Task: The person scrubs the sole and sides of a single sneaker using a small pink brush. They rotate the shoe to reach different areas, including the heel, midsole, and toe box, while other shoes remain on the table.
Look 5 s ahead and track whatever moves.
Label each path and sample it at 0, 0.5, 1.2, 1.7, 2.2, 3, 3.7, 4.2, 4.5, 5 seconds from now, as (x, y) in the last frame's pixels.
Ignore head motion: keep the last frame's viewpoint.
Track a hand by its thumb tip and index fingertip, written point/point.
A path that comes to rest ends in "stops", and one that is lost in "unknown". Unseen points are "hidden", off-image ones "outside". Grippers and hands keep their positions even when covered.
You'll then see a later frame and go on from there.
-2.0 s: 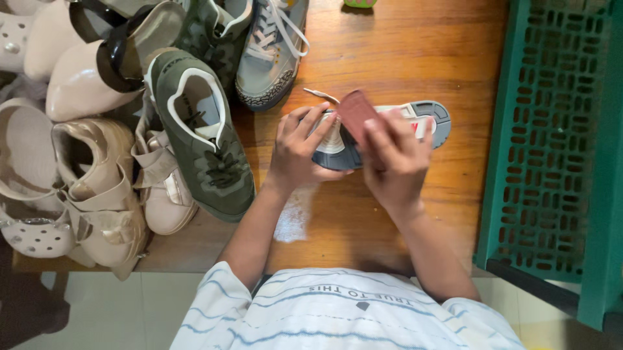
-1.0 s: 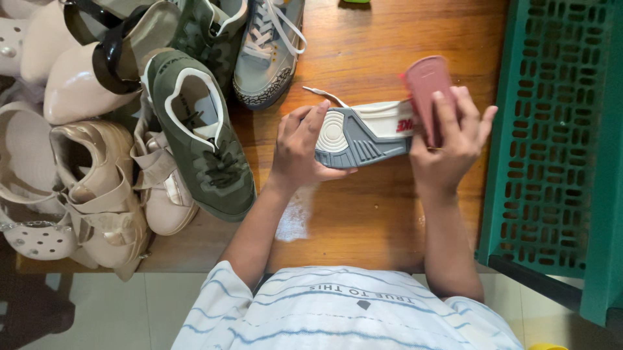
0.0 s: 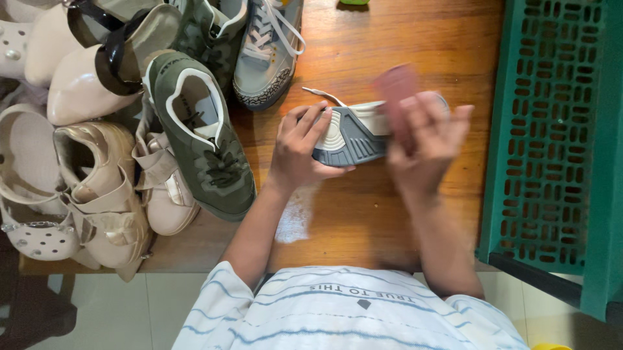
small pink brush: (403, 107) (372, 121) (443, 99) (427, 99) (395, 111) (435, 98) (405, 110) (434, 100) (388, 116) (423, 101)
right hand: (403, 131)/(407, 104) (387, 146)/(388, 117) (423, 115)/(440, 90) (423, 114)/(434, 85) (398, 130)/(405, 106) (419, 117)/(433, 91) (401, 130)/(408, 107) (413, 119)/(424, 96) (392, 128)/(397, 113) (409, 121)/(419, 93)

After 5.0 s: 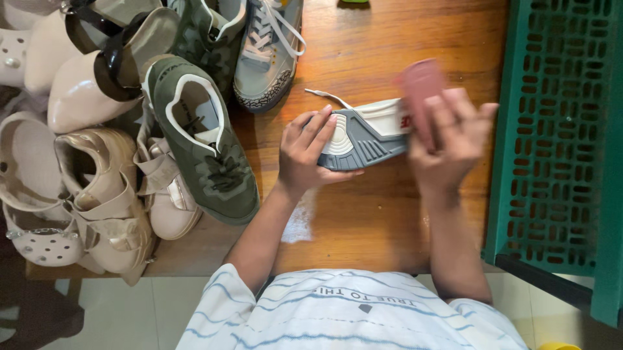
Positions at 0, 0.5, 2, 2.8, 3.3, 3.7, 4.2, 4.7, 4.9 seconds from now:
small pink brush: (427, 103) (441, 102) (372, 128) (399, 115) (371, 127) (399, 117) (372, 129) (399, 117) (428, 106)
left hand: (357, 167)/(331, 119) (359, 169)/(332, 120) (357, 170)/(338, 121) (358, 167)/(338, 123) (360, 170)/(342, 127) (359, 170)/(346, 129) (357, 169)/(345, 128) (357, 170)/(344, 132) (357, 167)/(346, 134)
right hand: (414, 123)/(423, 96) (423, 125)/(438, 101) (388, 141)/(392, 125) (401, 136)/(409, 115) (386, 143)/(390, 126) (402, 139)/(406, 116) (383, 145)/(388, 128) (403, 135)/(404, 113) (420, 132)/(427, 105)

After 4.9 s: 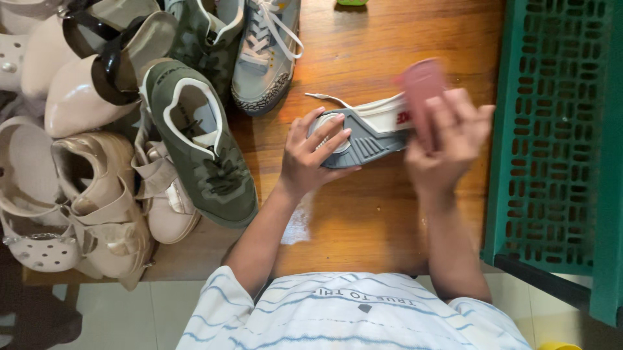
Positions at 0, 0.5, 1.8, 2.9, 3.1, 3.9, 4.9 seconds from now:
small pink brush: (427, 103) (378, 122) (363, 132) (430, 106) (374, 128) (372, 128) (418, 108)
right hand: (420, 129)/(427, 102) (389, 141)/(389, 123) (375, 153)/(374, 130) (417, 132)/(426, 105) (386, 144)/(389, 124) (380, 145)/(383, 125) (410, 132)/(416, 106)

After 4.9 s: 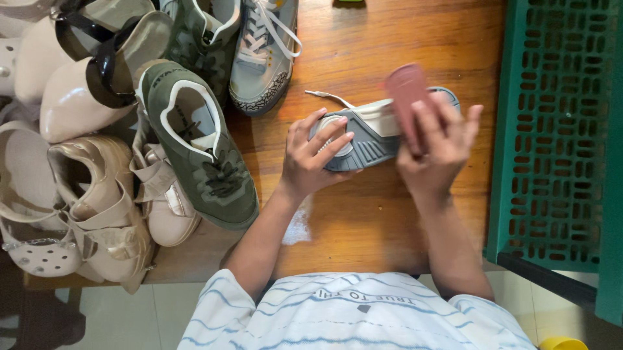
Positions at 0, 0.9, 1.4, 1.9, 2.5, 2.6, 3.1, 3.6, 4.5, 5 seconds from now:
gray and white sneaker: (380, 133) (377, 133) (382, 127) (379, 120) (368, 145) (366, 145) (365, 133) (362, 126) stops
small pink brush: (412, 108) (419, 104) (372, 122) (359, 127) (371, 117) (368, 116) (372, 117) (339, 111) (312, 112) (361, 131)
left hand: (354, 165)/(347, 135) (357, 166)/(348, 136) (355, 165)/(345, 134) (351, 161)/(337, 130) (349, 152)/(336, 126) (351, 147)/(339, 115) (365, 143)/(358, 122) (343, 136)/(341, 102) (330, 131)/(321, 106) (351, 146)/(351, 119)
right hand: (404, 131)/(410, 106) (418, 123)/(422, 94) (380, 137)/(382, 121) (365, 144)/(369, 125) (369, 150)/(391, 112) (366, 145)/(387, 109) (374, 134)/(380, 79) (362, 139)/(379, 91) (371, 136)/(386, 98) (386, 127)/(386, 98)

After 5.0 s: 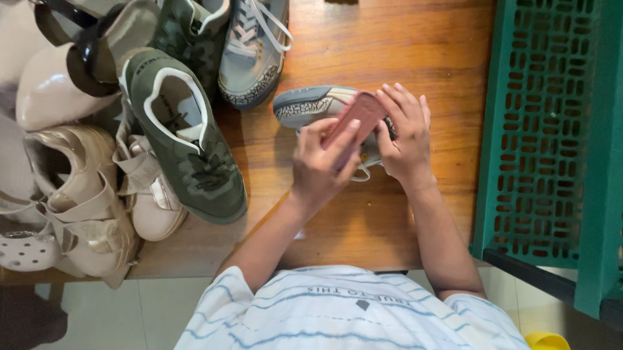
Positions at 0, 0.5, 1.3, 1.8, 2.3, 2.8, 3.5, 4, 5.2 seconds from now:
small pink brush: (351, 126) (324, 114) (320, 108) (293, 102) (350, 129) (323, 115) (341, 122) (294, 103) (339, 124)
left hand: (342, 141)/(342, 114) (327, 135)/(325, 106) (326, 135)/(321, 103) (320, 124)/(307, 95) (340, 145)/(337, 116) (337, 131)/(324, 108) (341, 137)/(334, 113) (321, 124)/(310, 99) (341, 141)/(337, 115)
right hand: (377, 123)/(378, 93) (375, 124)/(377, 89) (357, 132)/(375, 84) (362, 136)/(378, 85) (358, 142)/(378, 85) stops

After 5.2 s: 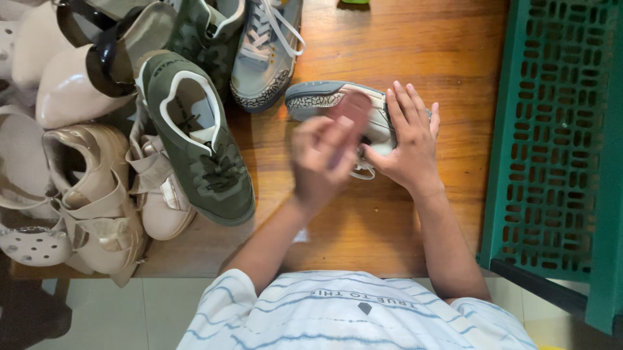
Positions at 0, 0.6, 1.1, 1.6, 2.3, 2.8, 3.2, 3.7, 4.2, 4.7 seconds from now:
small pink brush: (346, 126) (315, 108) (342, 121) (355, 130) (348, 126) (347, 124) (343, 122) (325, 112) (359, 130) (325, 111)
left hand: (348, 143)/(344, 117) (337, 132)/(328, 106) (344, 141)/(340, 115) (350, 148)/(349, 122) (347, 144)/(343, 117) (348, 143)/(344, 116) (345, 142)/(344, 113) (335, 139)/(326, 108) (341, 148)/(344, 116) (331, 137)/(329, 106)

